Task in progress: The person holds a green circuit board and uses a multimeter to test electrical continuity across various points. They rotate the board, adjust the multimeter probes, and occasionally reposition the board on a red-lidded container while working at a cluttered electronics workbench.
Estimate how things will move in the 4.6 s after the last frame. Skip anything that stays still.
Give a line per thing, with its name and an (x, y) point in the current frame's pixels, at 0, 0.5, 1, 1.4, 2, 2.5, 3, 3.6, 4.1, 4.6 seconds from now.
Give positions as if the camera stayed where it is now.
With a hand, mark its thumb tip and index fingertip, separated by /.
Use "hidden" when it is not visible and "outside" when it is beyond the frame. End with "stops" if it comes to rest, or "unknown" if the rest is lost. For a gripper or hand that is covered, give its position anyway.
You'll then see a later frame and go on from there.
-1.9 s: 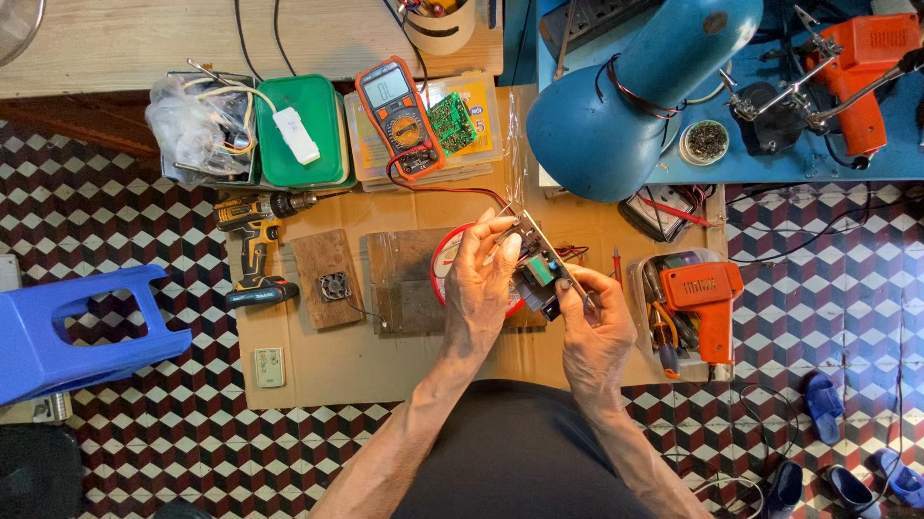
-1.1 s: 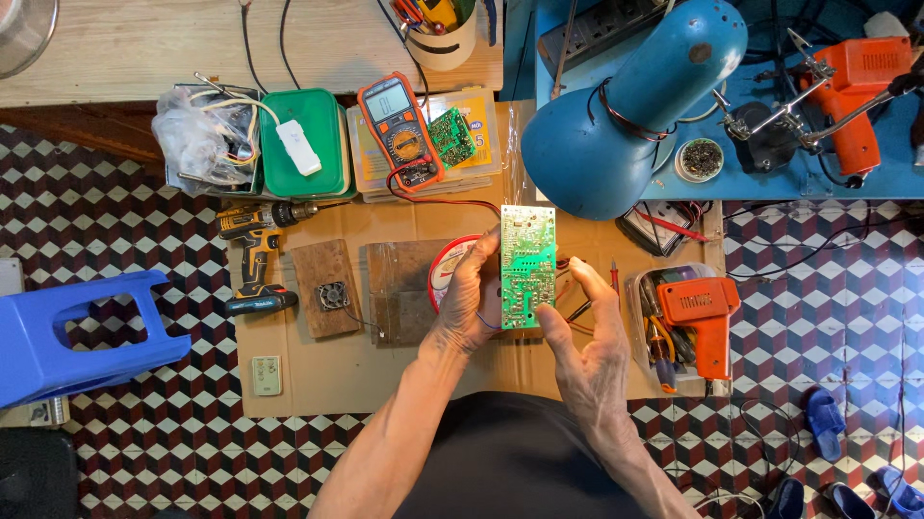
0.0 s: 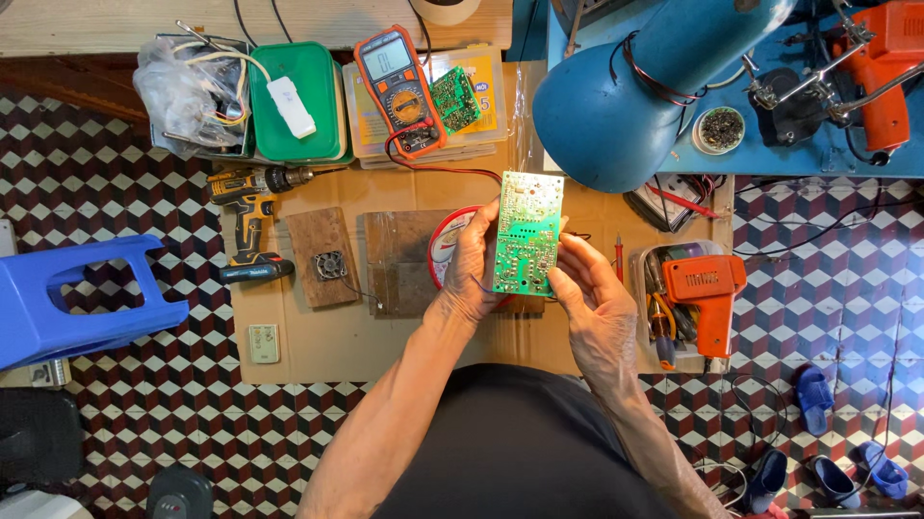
green circuit board: (527, 234) (526, 242) (529, 244) (540, 247) (588, 247) (585, 254) (585, 251) (583, 249) (587, 249) (602, 238)
left hand: (497, 197)/(539, 196) (495, 201)/(541, 197) (496, 203)/(544, 199) (514, 211)/(536, 197) (575, 241)/(564, 196) (550, 217)/(557, 178) (554, 250)/(551, 227) (559, 253)/(556, 228) (564, 246)/(559, 224) (577, 233)/(579, 216)
right hand: (557, 276)/(564, 239) (556, 280)/(563, 242) (561, 279)/(563, 242) (563, 276)/(563, 241) (606, 258)/(573, 240) (607, 256)/(574, 249) (606, 256)/(575, 244) (603, 255)/(573, 242) (603, 255)/(569, 243) (605, 252)/(592, 220)

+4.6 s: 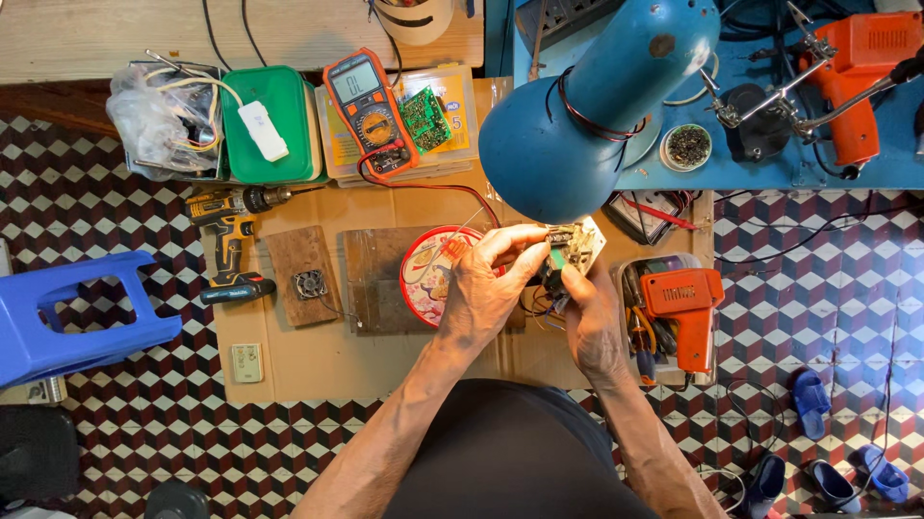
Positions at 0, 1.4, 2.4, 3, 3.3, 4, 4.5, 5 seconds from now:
left hand: (541, 251)/(544, 234) (551, 242)/(563, 230) (549, 240)/(563, 234) stops
right hand: (573, 269)/(562, 234) (532, 284)/(578, 241) (529, 280)/(577, 239) (525, 280)/(573, 239) stops

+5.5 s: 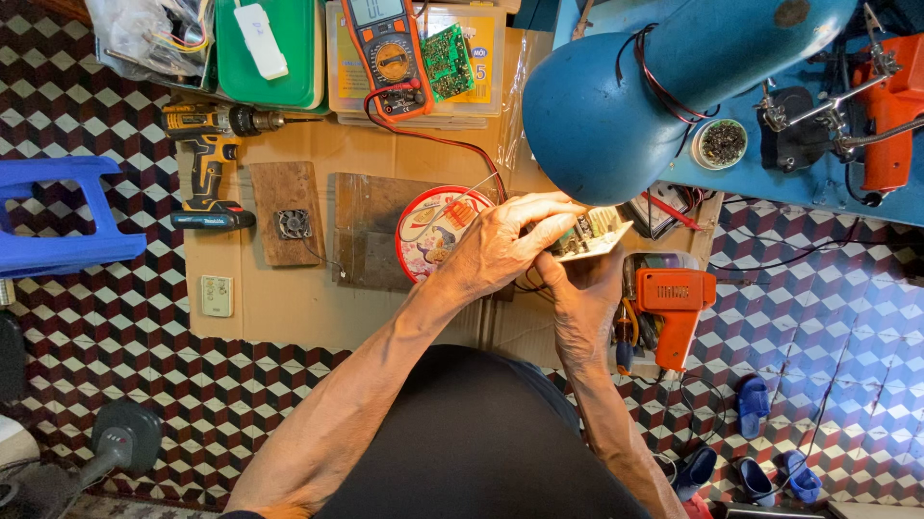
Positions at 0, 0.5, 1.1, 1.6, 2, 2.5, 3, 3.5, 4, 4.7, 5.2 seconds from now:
green circuit board: (588, 236) (574, 245) (575, 248) (570, 250) (568, 255) (564, 260) (564, 255) (551, 264) (570, 285) (580, 221) (566, 217)
left hand: (566, 234)/(585, 214) (519, 259)/(520, 215) (510, 253)/(523, 216) (509, 255)/(519, 220) (517, 260)/(528, 223) (521, 264)/(532, 229) (508, 259)/(515, 215) (504, 270)/(510, 233) (543, 312)/(551, 260) (563, 239)/(566, 192) (558, 220)/(566, 178)
right hand: (541, 255)/(588, 220) (564, 271)/(584, 224) (567, 280)/(587, 213) (568, 278)/(576, 210) (579, 274)/(561, 224) (585, 277)/(568, 220) (586, 262)/(569, 227) (581, 264)/(561, 237) (594, 298)/(564, 258) (613, 220)/(586, 188) (606, 194)/(570, 172)

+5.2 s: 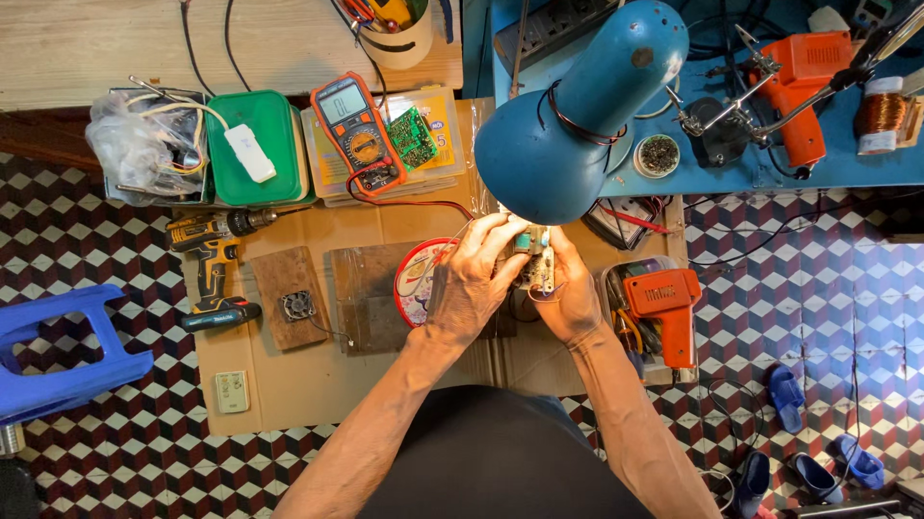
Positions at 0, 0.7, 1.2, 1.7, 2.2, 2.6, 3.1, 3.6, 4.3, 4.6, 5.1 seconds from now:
green circuit board: (530, 252) (524, 249) (519, 247) (522, 250) (527, 252) (530, 247) (523, 250) (518, 252) (516, 252) (517, 253) (511, 248)
left hand: (522, 256)/(520, 220) (514, 255)/(505, 223) (511, 258)/(504, 224) (517, 265)/(511, 226) (514, 268)/(507, 231) (495, 260)/(503, 228) (514, 267)/(512, 238) (513, 270)/(511, 242) (511, 272)/(511, 245) (511, 273)/(510, 248) (500, 271)/(500, 246)
right hand: (559, 227)/(526, 215) (555, 251)/(527, 234) (543, 263)/(526, 229) (546, 270)/(529, 232) (530, 277)/(538, 233) (521, 283)/(553, 229) (518, 285)/(553, 229) (517, 287)/(552, 232) (515, 291)/(551, 234) (514, 292)/(550, 234) (523, 308)/(564, 252)

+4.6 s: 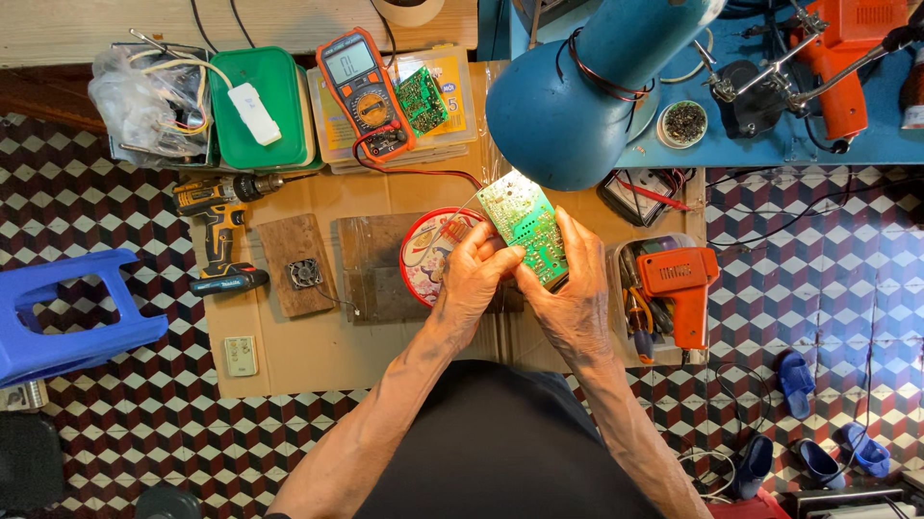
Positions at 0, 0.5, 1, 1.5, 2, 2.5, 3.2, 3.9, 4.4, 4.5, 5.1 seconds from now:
green circuit board: (525, 228) (519, 223) (515, 225) (561, 228) (590, 247) (594, 252) (593, 238) (570, 253) (564, 254) (567, 252) (567, 245)
left hand: (518, 249)/(518, 223) (507, 246)/(508, 220) (504, 248)/(507, 226) (550, 270)/(529, 213) (568, 283)/(555, 234) (559, 267)/(562, 233) (579, 261)/(551, 204) (542, 261)/(555, 225) (541, 258)/(553, 224) (539, 258)/(551, 226) (554, 256)/(542, 223)
right hand: (520, 269)/(561, 208) (529, 286)/(575, 229) (527, 289)/(556, 243) (530, 286)/(564, 224) (532, 283)/(559, 242) (543, 278)/(557, 249) (552, 294)/(547, 268) (575, 275)/(549, 248) (575, 276)/(547, 251) (565, 282)/(540, 256) (539, 294)/(531, 252)

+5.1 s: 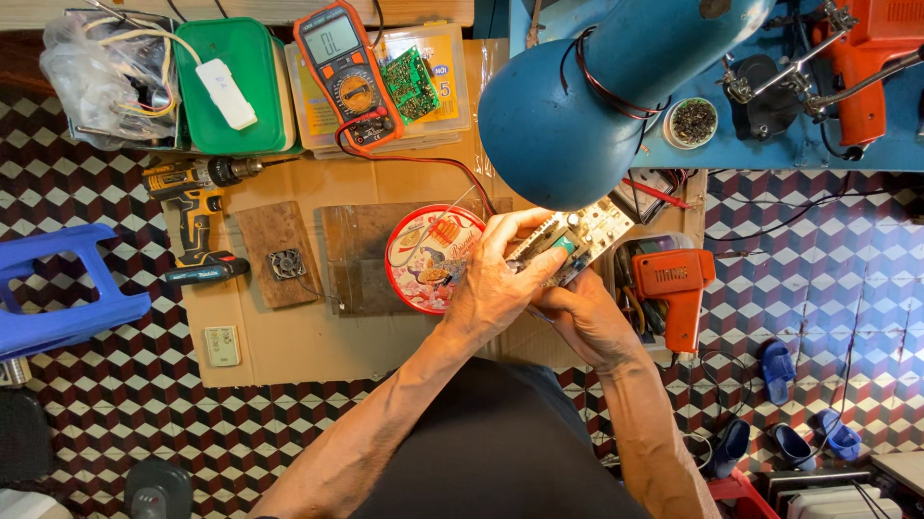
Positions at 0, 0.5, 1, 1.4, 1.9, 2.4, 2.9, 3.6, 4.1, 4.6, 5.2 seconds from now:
green circuit board: (572, 242) (563, 247) (562, 251) (455, 259) (337, 266) (323, 330) (312, 354) (370, 331) (434, 297) (456, 262) (534, 229)
looped solder wire: (414, 234) (414, 234) (414, 234) (414, 234) (414, 234) (425, 233) (435, 219) (446, 229) (714, 105) (889, 112) (754, 295)
left hand: (558, 255)/(547, 217) (542, 247)/(544, 215) (538, 252)/(524, 214) (444, 270)/(451, 245) (318, 277)/(318, 257) (311, 343)/(318, 307) (299, 363)/(309, 336) (357, 336)/(362, 312) (426, 302)/(428, 276) (453, 265)/(453, 240) (535, 240)/(535, 202)
right hand: (539, 292)/(533, 245) (532, 294)/(525, 261) (536, 301)/(522, 273) (524, 333)/(512, 293) (567, 309)/(563, 303) (468, 255)/(458, 235) (450, 202)/(442, 181) (454, 248)/(471, 240) (676, 144)/(670, 148) (803, 149)/(777, 147) (666, 258)/(655, 239)

